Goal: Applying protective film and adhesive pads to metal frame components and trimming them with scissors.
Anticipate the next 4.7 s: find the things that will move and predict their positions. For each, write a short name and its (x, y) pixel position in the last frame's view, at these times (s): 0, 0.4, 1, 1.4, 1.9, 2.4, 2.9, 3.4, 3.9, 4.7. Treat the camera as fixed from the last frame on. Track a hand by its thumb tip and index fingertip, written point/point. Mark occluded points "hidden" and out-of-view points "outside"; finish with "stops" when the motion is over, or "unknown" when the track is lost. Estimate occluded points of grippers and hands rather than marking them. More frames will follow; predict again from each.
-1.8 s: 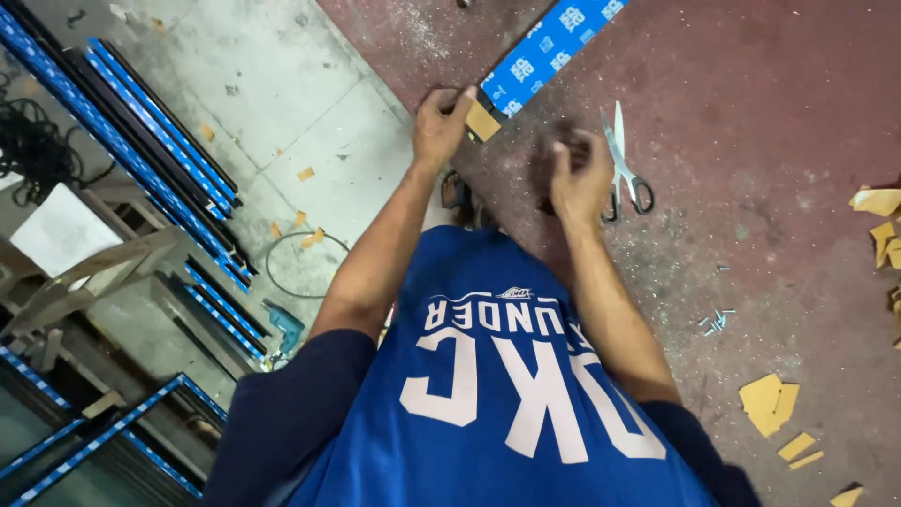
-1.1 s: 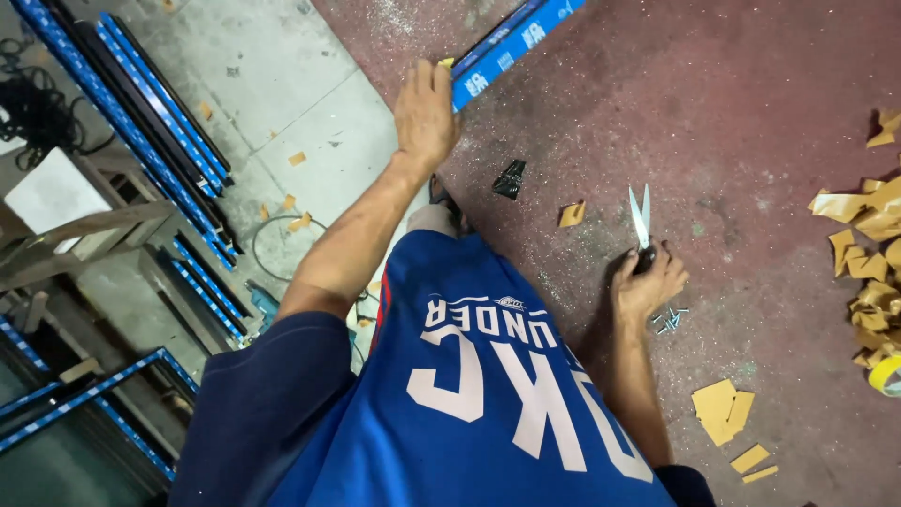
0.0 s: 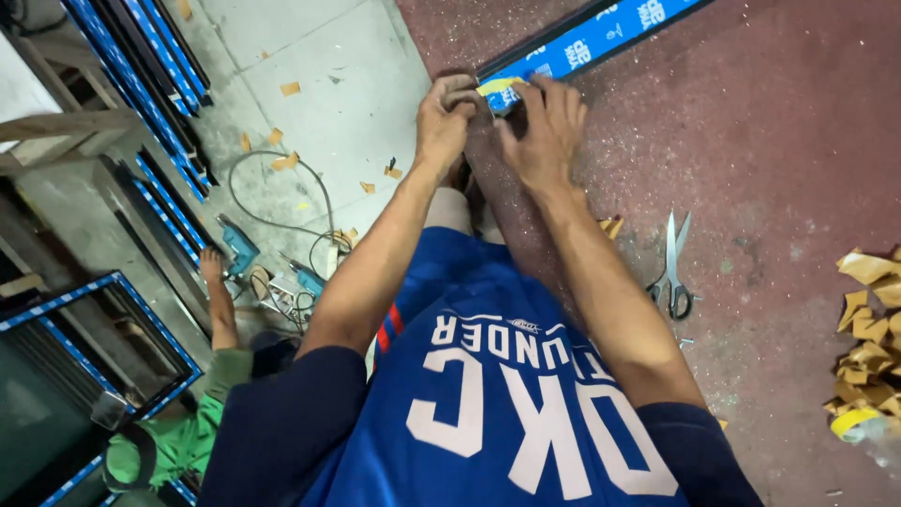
long black metal profile with blue film: (591, 42) (601, 23) (609, 15) (607, 21) (609, 16) (608, 23) (641, 1) outside (623, 9) (603, 33)
crumpled black and yellow film scrap: (500, 93) (492, 91) (492, 84) (518, 71) (542, 60) (542, 60) (542, 60) (542, 60) (542, 60) (544, 69)
left hand: (470, 108)/(472, 80) (458, 105)/(466, 76) (491, 113)/(476, 77) (506, 109)/(480, 85) (491, 102)/(473, 77) (506, 118)/(475, 82) (504, 115)/(475, 87) (505, 113)/(477, 88) (502, 111)/(464, 63) (535, 40)/(542, 49)
right hand: (497, 119)/(514, 82) (479, 95)/(504, 73) (488, 78)/(494, 70) (515, 69)/(518, 57) (592, 26)/(602, 11) (579, 44)/(602, 2) (567, 74)/outside (564, 59)/outside (646, 171)/(694, 154) (649, 311)/(684, 293)

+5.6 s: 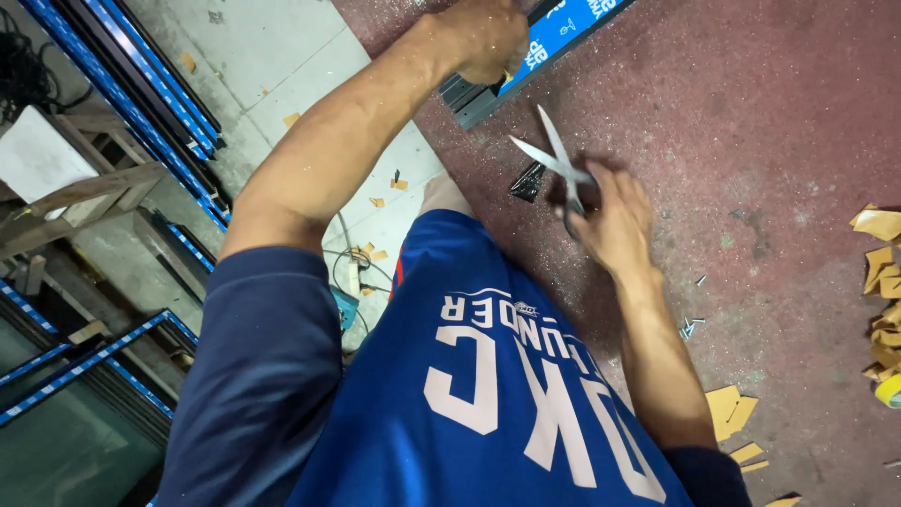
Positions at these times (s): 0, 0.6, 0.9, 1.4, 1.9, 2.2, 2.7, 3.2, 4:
black-handled scissors: (567, 170) (524, 126) (620, 142) (662, 225) (648, 219) stops
tan adhesive pad: hidden hidden hidden (781, 431) (779, 454) (768, 409) (538, 168) (431, 89) (429, 83)
crumpled black and yellow film scrap: (504, 76) (514, 70) (526, 25) (597, 193) (587, 197) stops
left hand: (489, 65)/(515, 71) (499, 54)/(519, 70) (510, 39)/(542, 35) (582, 212)/(585, 193) (546, 194)/(545, 189) (519, 186)/(523, 177) (471, 185)/(441, 148) (474, 130)/(427, 70) (468, 117)/(424, 79)
right hand: (557, 213)/(589, 165) (528, 148)/(534, 117) (601, 175)/(638, 139) (631, 253)/(665, 241) (740, 420)/(767, 428) (753, 407)/(742, 418) (553, 184)/(563, 174) (467, 111)/(472, 107) (484, 116)/(487, 113)

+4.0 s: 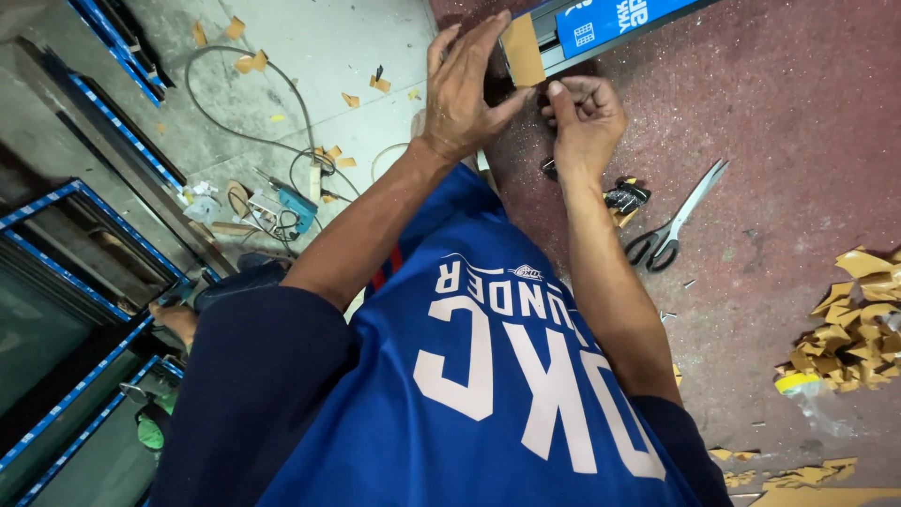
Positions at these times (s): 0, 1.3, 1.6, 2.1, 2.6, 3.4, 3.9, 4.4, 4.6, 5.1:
tan adhesive pad: (522, 51) (514, 55) (513, 54) (513, 53) (514, 54) (521, 53) (534, 61) (604, 161) (620, 205) (637, 235)
left hand: (533, 80)/(501, 24) (533, 78)/(503, 23) (530, 78)/(504, 23) (533, 79)/(503, 23) (532, 80)/(504, 23) (533, 79)/(505, 22) (536, 84)/(528, 57) (584, 170)/(579, 134) (589, 209)/(594, 172) (595, 228)/(600, 195)
right hand: (555, 86)/(562, 86) (544, 82)/(550, 87) (544, 81)/(551, 88) (545, 81)/(550, 86) (544, 80)/(552, 89) (545, 78)/(555, 86) (567, 97)/(572, 96) (591, 162)/(621, 137) (599, 191)/(630, 168) (611, 214)/(638, 200)

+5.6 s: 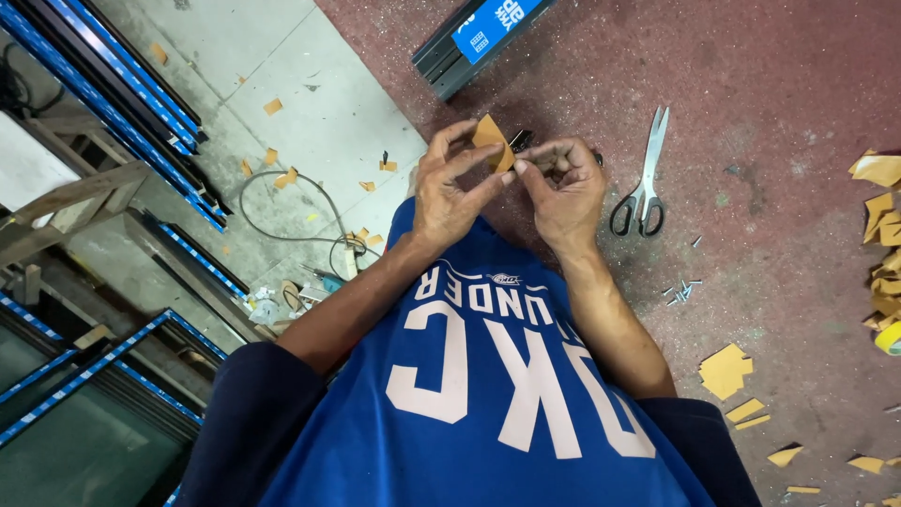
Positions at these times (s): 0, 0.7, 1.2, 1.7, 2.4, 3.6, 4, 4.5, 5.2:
tan adhesive pad: (493, 144) (489, 147) (494, 148) (510, 150) (506, 141) (469, 109) (452, 98) (430, 83) (430, 67)
left hand: (508, 177)/(497, 148) (506, 175)/(496, 148) (509, 177)/(498, 147) (510, 170)/(510, 162) (489, 162)/(491, 156) (447, 134)/(450, 129) (463, 136)/(416, 70) (450, 104)/(404, 51) (444, 87)/(397, 31)
right hand: (520, 160)/(533, 150) (516, 162)/(533, 169) (523, 159)/(547, 170) (519, 162)/(544, 167) (502, 159)/(529, 153) (467, 135)/(483, 125) (477, 123)/(475, 106) (453, 104)/(464, 87) (458, 88)/(468, 72)

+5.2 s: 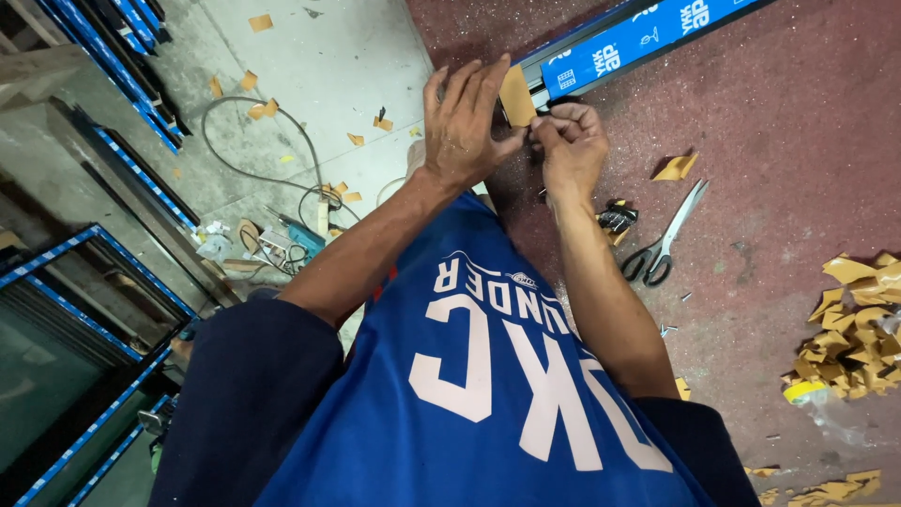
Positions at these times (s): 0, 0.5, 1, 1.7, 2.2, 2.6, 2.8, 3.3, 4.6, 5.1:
long black metal profile with blue film: (633, 42) (633, 42) (633, 42) (633, 42) (633, 42) (633, 42) (630, 43) (643, 48) (781, 73) (522, 103)
tan adhesive pad: (517, 96) (515, 95) (514, 94) (512, 96) (513, 97) (514, 97) (508, 96) (513, 100) (381, 197) outside
left hand: (523, 118)/(503, 58) (517, 119)/(504, 59) (518, 120)/(501, 60) (517, 115)/(498, 60) (516, 117)/(500, 66) (518, 132)/(501, 77) (501, 118)/(483, 67) (508, 83)/(498, 76) (505, 207)/(507, 107) (403, 238)/(370, 207)
right hand: (536, 122)/(553, 110) (535, 120)/(554, 114) (535, 119)/(552, 117) (536, 119)/(553, 122) (535, 120)/(553, 121) (541, 114)/(563, 117) (520, 100)/(563, 108) (534, 94)/(567, 94) (830, 59)/outside (518, 108)/(484, 20)

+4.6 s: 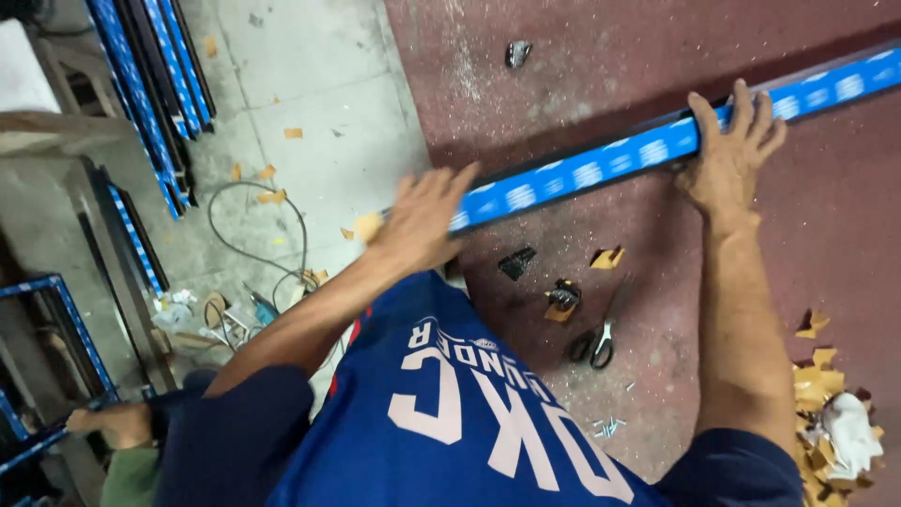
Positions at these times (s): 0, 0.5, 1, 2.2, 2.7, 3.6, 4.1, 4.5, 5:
long black metal profile with blue film: (641, 152) (488, 144) (332, 168) outside outside (667, 181) (660, 205) (605, 192) (528, 156)
tan adhesive pad: (369, 225) outside hidden hidden hidden hidden hidden hidden hidden
left hand: (466, 244)/(474, 165) (381, 253)/(357, 238) (93, 203)/(141, 203) outside outside (725, 157)/(744, 133) (645, 210)/(648, 193) (508, 241)/(493, 215) (569, 132)/(575, 118)
right hand: (689, 177)/(694, 95) (483, 177)/(464, 109) (643, 160)/(657, 68) (592, 249)/(672, 209) (460, 321)/(545, 293) (479, 310)/(460, 309) (558, 266)/(538, 272) (648, 184)/(652, 198) (515, 196)/(539, 186)

